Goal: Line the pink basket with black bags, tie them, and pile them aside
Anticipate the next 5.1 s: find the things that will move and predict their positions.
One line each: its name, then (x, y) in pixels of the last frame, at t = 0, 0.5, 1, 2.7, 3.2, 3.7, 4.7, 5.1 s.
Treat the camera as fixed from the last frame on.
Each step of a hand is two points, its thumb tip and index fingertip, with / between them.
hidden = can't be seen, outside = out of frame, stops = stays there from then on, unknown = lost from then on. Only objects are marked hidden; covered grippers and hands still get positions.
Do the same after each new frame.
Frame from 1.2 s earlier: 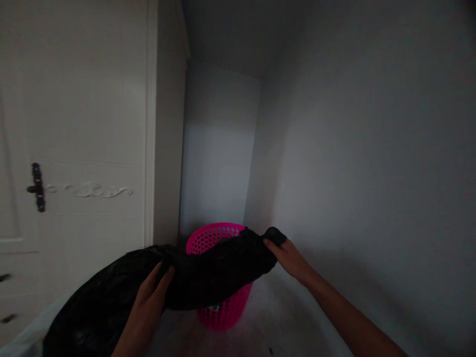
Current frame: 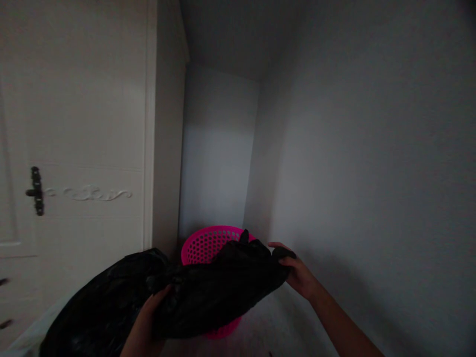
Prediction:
black plastic bag with handles: (219, 287) (218, 273) (224, 270) hidden (229, 284) (227, 275) (228, 279) (228, 279)
left hand: (169, 296)/(169, 286) (180, 265)/(176, 254) (191, 245)/(189, 243) unknown
right hand: (279, 261)/(270, 245) (269, 250)/(264, 239) (258, 256)/(253, 250) unknown

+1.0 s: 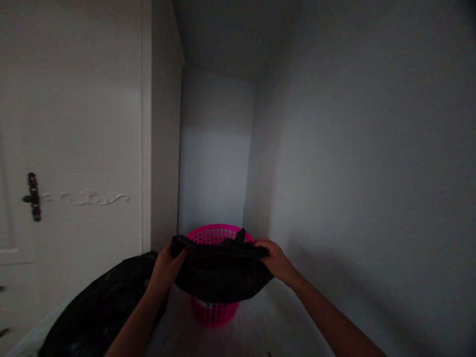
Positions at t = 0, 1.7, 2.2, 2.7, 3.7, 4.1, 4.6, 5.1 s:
black plastic bag with handles: (222, 271) hidden (227, 285) (225, 276) (226, 279) stops

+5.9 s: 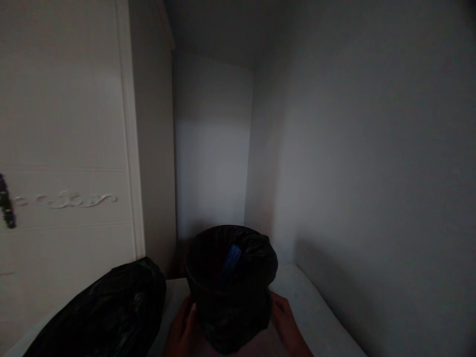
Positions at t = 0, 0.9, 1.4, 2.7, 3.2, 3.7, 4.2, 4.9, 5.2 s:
black plastic bag with handles: (231, 287) (231, 287) (230, 286) (230, 287) (230, 286) (230, 286) (225, 279) (227, 268) (236, 263)
pink plastic basket: hidden hidden hidden hidden hidden hidden (231, 307) (239, 316) (256, 327)
left hand: (194, 303)/(200, 292) (193, 302)/(199, 293) (195, 302)/(201, 293) (194, 303)/(199, 295) (194, 302)/(200, 294) (194, 302)/(200, 293) (178, 298)/(178, 288) (189, 286)/(177, 260) (204, 267)/(192, 241)
right hand: (265, 296)/(257, 304) (265, 296)/(258, 305) (266, 297)/(258, 300) (265, 296)/(259, 303) (265, 295)/(258, 303) (267, 297)/(261, 303) (265, 294)/(261, 303) (292, 285)/(285, 277) (235, 318)/(236, 289)

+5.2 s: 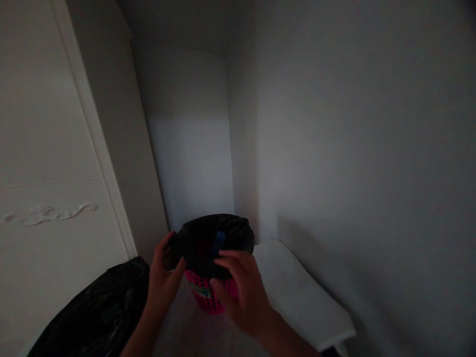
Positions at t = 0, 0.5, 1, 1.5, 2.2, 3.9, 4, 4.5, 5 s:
black plastic bag with handles: (213, 244) (214, 241) (213, 245) (214, 238) (215, 239) (204, 241) (203, 241) (211, 242) (203, 238)
pink plastic basket: (213, 278) (206, 283) (193, 293) (177, 299) stops
left hand: (186, 252)/(173, 233) (187, 258)/(173, 232) (188, 245)/(192, 229) (184, 238)/(191, 231) (184, 238)/(190, 238) (164, 242)/(170, 233) (164, 244)/(171, 232) (172, 228)/(174, 227) (170, 211)/(168, 209)
right hand: (212, 284)/(212, 262) (193, 249)/(189, 249) (192, 239)/(196, 224) (242, 244)/(235, 242) (247, 233)/(249, 235) (229, 209)/(220, 195) (224, 206)/(215, 194) (219, 215)/(217, 212) (214, 205)/(206, 200)

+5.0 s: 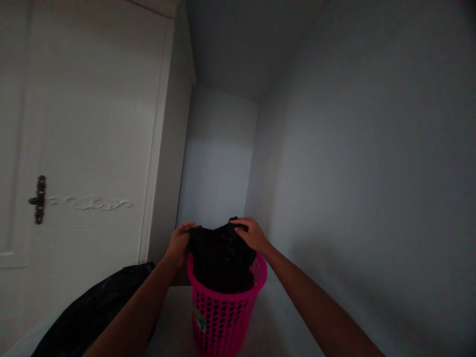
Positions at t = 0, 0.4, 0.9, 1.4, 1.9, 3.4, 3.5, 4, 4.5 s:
black plastic bag with handles: (222, 258) (228, 261) (227, 264) (236, 260) (231, 259) (224, 262) (224, 265) (224, 265) (226, 269)
left hand: (199, 224)/(196, 221) (213, 224)/(212, 228) (229, 255)/(221, 227) (228, 257)/(224, 240) (224, 246)/(222, 235) (225, 237)/(223, 241) (228, 242)/(224, 248) unknown
right hand: (236, 228)/(230, 221) (232, 254)/(231, 229) (222, 242)/(220, 240) (255, 215)/(250, 207) (247, 260)/(245, 254) (221, 235)/(222, 233) (217, 241)/(220, 236) (221, 231)/(218, 245) (220, 243)/(218, 251)

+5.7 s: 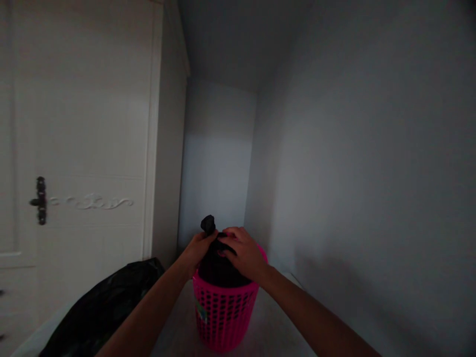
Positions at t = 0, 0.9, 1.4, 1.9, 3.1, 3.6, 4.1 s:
black plastic bag with handles: (222, 263) (227, 268) (262, 217) (294, 261) (304, 305) (309, 298) (309, 298)
crumpled black plastic bag: (100, 309) (100, 309) (100, 309) (100, 309) (100, 309) (138, 277) (181, 240)
pink plastic basket: (225, 298) (225, 298) hidden hidden (229, 286) stops
left hand: (222, 229)/(223, 237) (186, 278)/(181, 261) unknown
right hand: (224, 251)/(215, 242) (224, 276)/(217, 261) (278, 191)/(276, 185) (300, 237)/(303, 236) (322, 301)/(331, 287) (266, 323)/(263, 299) (187, 261)/(206, 212)

